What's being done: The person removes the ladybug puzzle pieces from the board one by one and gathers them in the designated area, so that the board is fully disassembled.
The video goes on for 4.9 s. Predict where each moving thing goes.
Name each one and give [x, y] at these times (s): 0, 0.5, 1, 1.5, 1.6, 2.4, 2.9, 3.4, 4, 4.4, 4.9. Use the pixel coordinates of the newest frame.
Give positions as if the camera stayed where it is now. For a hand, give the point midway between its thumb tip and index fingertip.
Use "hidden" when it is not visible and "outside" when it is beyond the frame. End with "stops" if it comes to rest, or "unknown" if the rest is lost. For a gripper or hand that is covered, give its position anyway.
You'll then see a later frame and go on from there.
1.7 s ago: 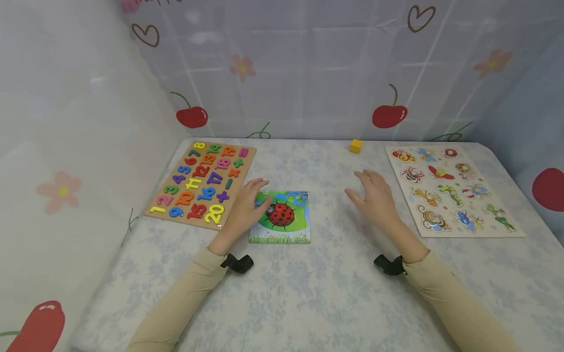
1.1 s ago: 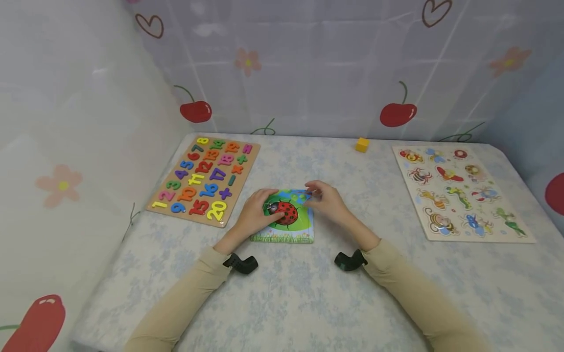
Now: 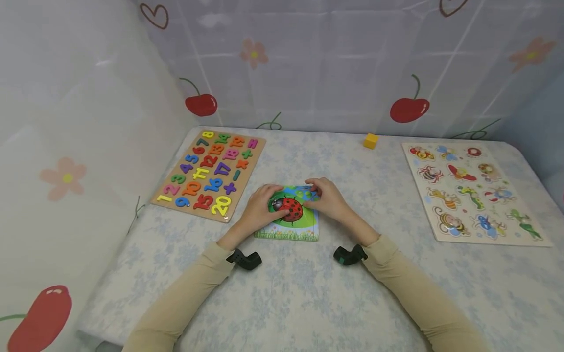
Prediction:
blue and green corner jigsaw piece: [306, 195] [306, 195] [308, 194] [307, 195] [307, 195] [306, 193] [305, 194] [312, 195] [374, 197] [390, 198] [390, 198]
left hand: [289, 199] [296, 208] [299, 216] stops
right hand: [306, 193] [306, 195] [307, 191] [306, 193] [306, 193] [304, 189] [308, 184] [322, 182] [381, 181] [396, 181] [393, 177]

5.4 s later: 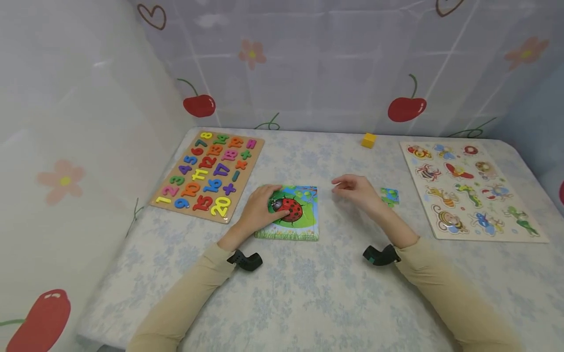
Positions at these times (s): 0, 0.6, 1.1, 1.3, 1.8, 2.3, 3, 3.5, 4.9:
blue, green and red edge jigsaw piece: [290, 195] [290, 195] [290, 195] [291, 195] [290, 193] [291, 193] [316, 189] [359, 190] hidden
right hand: [335, 187] [302, 193] [301, 192] [301, 191] [300, 189] [301, 189] [329, 181] [375, 180] [334, 184]

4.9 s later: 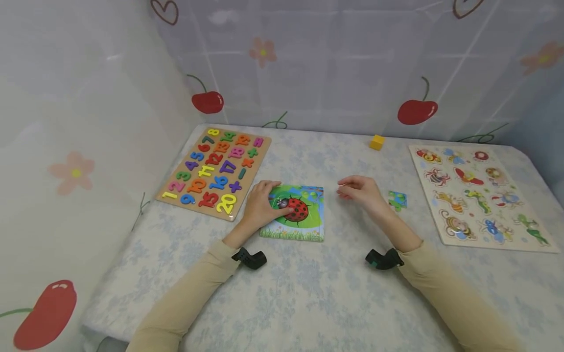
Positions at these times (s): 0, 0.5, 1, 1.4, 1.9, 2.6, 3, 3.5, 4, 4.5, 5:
green corner jigsaw piece with ladybug eye: [278, 194] [278, 194] [279, 194] [280, 193] [309, 185] [339, 190] stops
right hand: [341, 185] [289, 187] [289, 184] [285, 188] [318, 176] [349, 179] [349, 177] [318, 204] [316, 208] stops

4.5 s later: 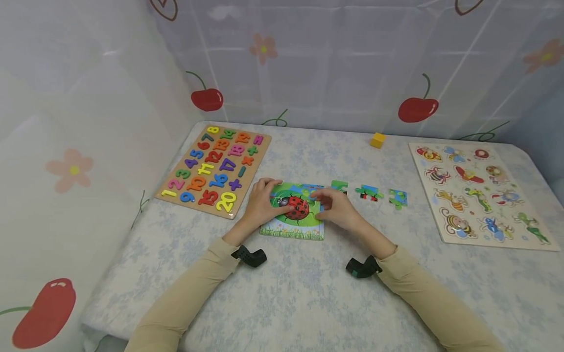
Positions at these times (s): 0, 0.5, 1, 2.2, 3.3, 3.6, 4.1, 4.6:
red and light green edge jigsaw piece: [309, 208] [309, 208] [309, 207] [365, 207] [398, 225] stops
left hand: [290, 195] [290, 195] [296, 196] [304, 207] [304, 206] [290, 189] stops
right hand: [315, 206] [312, 208] [312, 207] [376, 196] [389, 200] [340, 201] [300, 201] [299, 204]

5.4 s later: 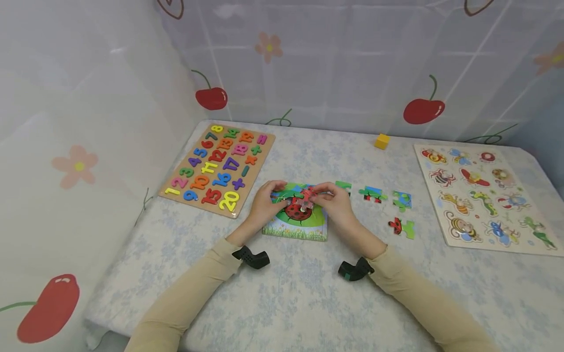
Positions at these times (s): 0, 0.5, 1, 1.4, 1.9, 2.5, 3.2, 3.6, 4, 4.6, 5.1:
red black-spotted jigsaw piece: [306, 199] [366, 208] [374, 218] stops
green jigsaw piece with ladybug face: [282, 210] [282, 210] [282, 210] [282, 210] [282, 210] [282, 210] [283, 205] [283, 203] [283, 205] [338, 205] [343, 211]
left hand: [290, 192] [291, 193] [289, 191] [289, 190] [289, 189] [289, 189] [285, 186] [289, 199] [286, 206] stops
right hand: [314, 194] [373, 202] [382, 210] [353, 207] [293, 203] [289, 203] [286, 201] [288, 200] [288, 198] [347, 196] [353, 203]

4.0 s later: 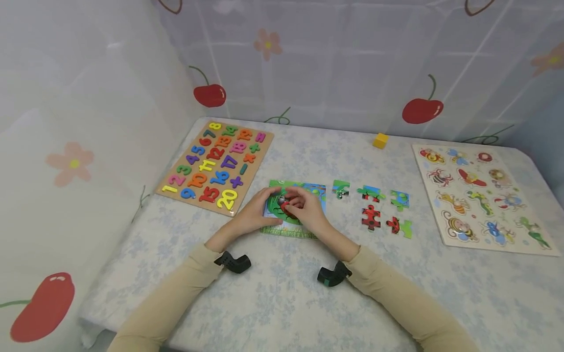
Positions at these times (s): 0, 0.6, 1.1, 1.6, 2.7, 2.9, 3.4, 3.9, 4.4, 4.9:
green jigsaw piece with ladybug face: [281, 203] [336, 204] [342, 210] stops
light green corner jigsaw piece with grass: [314, 229] [314, 229] [314, 229] [314, 229] [314, 226] [313, 226] [314, 224] [358, 230] [404, 259] [408, 264]
right hand: [287, 197] [346, 195] [352, 202] [353, 201] [316, 225] [315, 226] [323, 217] [367, 224] [409, 246] [415, 248]

